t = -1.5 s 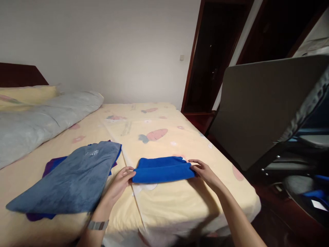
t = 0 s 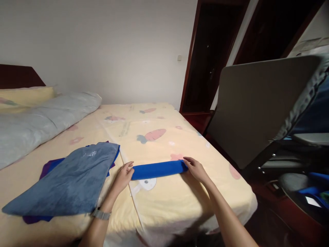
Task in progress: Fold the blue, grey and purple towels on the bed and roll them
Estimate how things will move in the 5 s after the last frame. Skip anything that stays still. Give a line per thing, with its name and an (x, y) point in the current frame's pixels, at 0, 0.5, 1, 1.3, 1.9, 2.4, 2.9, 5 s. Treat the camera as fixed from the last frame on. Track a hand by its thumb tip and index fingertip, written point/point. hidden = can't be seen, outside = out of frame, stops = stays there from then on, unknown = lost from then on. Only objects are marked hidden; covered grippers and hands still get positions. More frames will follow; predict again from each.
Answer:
bright blue towel: (159, 169) (159, 173) (160, 176) (162, 183) (182, 197) (182, 202) (172, 184) (212, 155)
left hand: (133, 168)/(135, 163) (137, 177)/(138, 171) (128, 187)/(136, 184) (136, 201)/(143, 198) (159, 236)/(169, 240) (164, 237)/(170, 234) (142, 194)/(139, 187) (100, 181)/(96, 176)
right hand: (184, 160)/(182, 159) (181, 168)/(180, 164) (191, 171)/(184, 167) (196, 174)/(187, 171) (212, 177)/(203, 168) (203, 178)/(195, 170) (197, 179)/(193, 173) unknown

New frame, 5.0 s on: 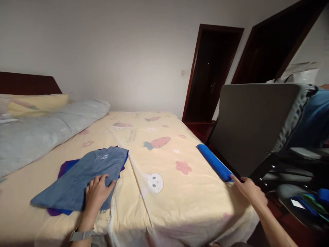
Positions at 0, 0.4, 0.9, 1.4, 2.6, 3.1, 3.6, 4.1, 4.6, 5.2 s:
grey towel with white lettering: (88, 177) (86, 178) (90, 177) (160, 201) (166, 217) (170, 183) (167, 104) (162, 174) (162, 162) (161, 171)
left hand: (113, 180)/(110, 176) (111, 183)/(109, 184) (114, 175)/(115, 178) (173, 207)/(174, 207) (125, 208)/(127, 207) (130, 117)/(131, 120) (116, 74)/(117, 68) (136, 213)/(138, 212) (137, 180)/(137, 183) (134, 202)/(136, 203)

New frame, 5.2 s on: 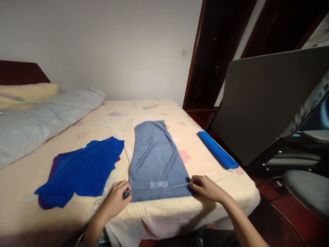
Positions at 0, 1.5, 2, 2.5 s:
grey towel with white lettering: (156, 161) (156, 161) (155, 154) (155, 153)
left hand: (129, 193)/(130, 194) (124, 200)/(134, 191) (130, 175)/(130, 173) (129, 173)/(128, 176)
right hand: (190, 183)/(192, 188) (194, 198)/(185, 190) (187, 169)/(185, 172) (185, 167)/(185, 170)

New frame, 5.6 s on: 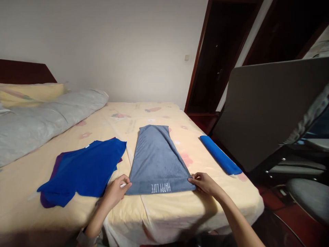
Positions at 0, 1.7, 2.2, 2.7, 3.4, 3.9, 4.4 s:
right hand: (187, 179)/(195, 182) (188, 171)/(188, 173) (186, 166)/(190, 173) (191, 174)/(194, 175) (191, 173)/(195, 177) (193, 179)/(200, 182) (192, 174)/(195, 173)

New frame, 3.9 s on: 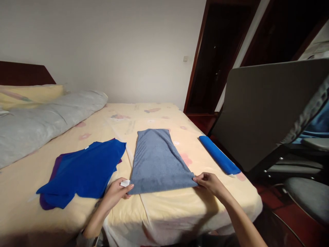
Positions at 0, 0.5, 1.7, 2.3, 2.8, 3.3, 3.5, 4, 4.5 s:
right hand: (192, 179)/(199, 181) (192, 173)/(194, 173) (192, 174)/(193, 175) (199, 196)/(188, 186) (193, 171)/(189, 171) (187, 166)/(189, 167) (187, 165)/(189, 165) (193, 173)/(193, 170) (197, 183)/(192, 181)

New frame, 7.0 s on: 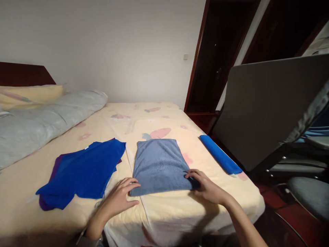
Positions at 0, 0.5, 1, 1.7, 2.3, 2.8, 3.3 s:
grey towel with white lettering: (161, 167) (160, 158) (159, 157) (163, 171) (164, 172) stops
left hand: (134, 195)/(141, 186) (134, 170)/(135, 171) (137, 165)/(133, 171) (138, 183)/(133, 182) (140, 173)/(139, 170) (139, 175)/(138, 174) (138, 178)/(139, 177)
right hand: (197, 188)/(187, 177) (191, 164)/(188, 161) (186, 160)/(187, 160) (197, 179)/(197, 176) (190, 166)/(189, 164) (192, 169)/(190, 167) (194, 171)/(192, 170)

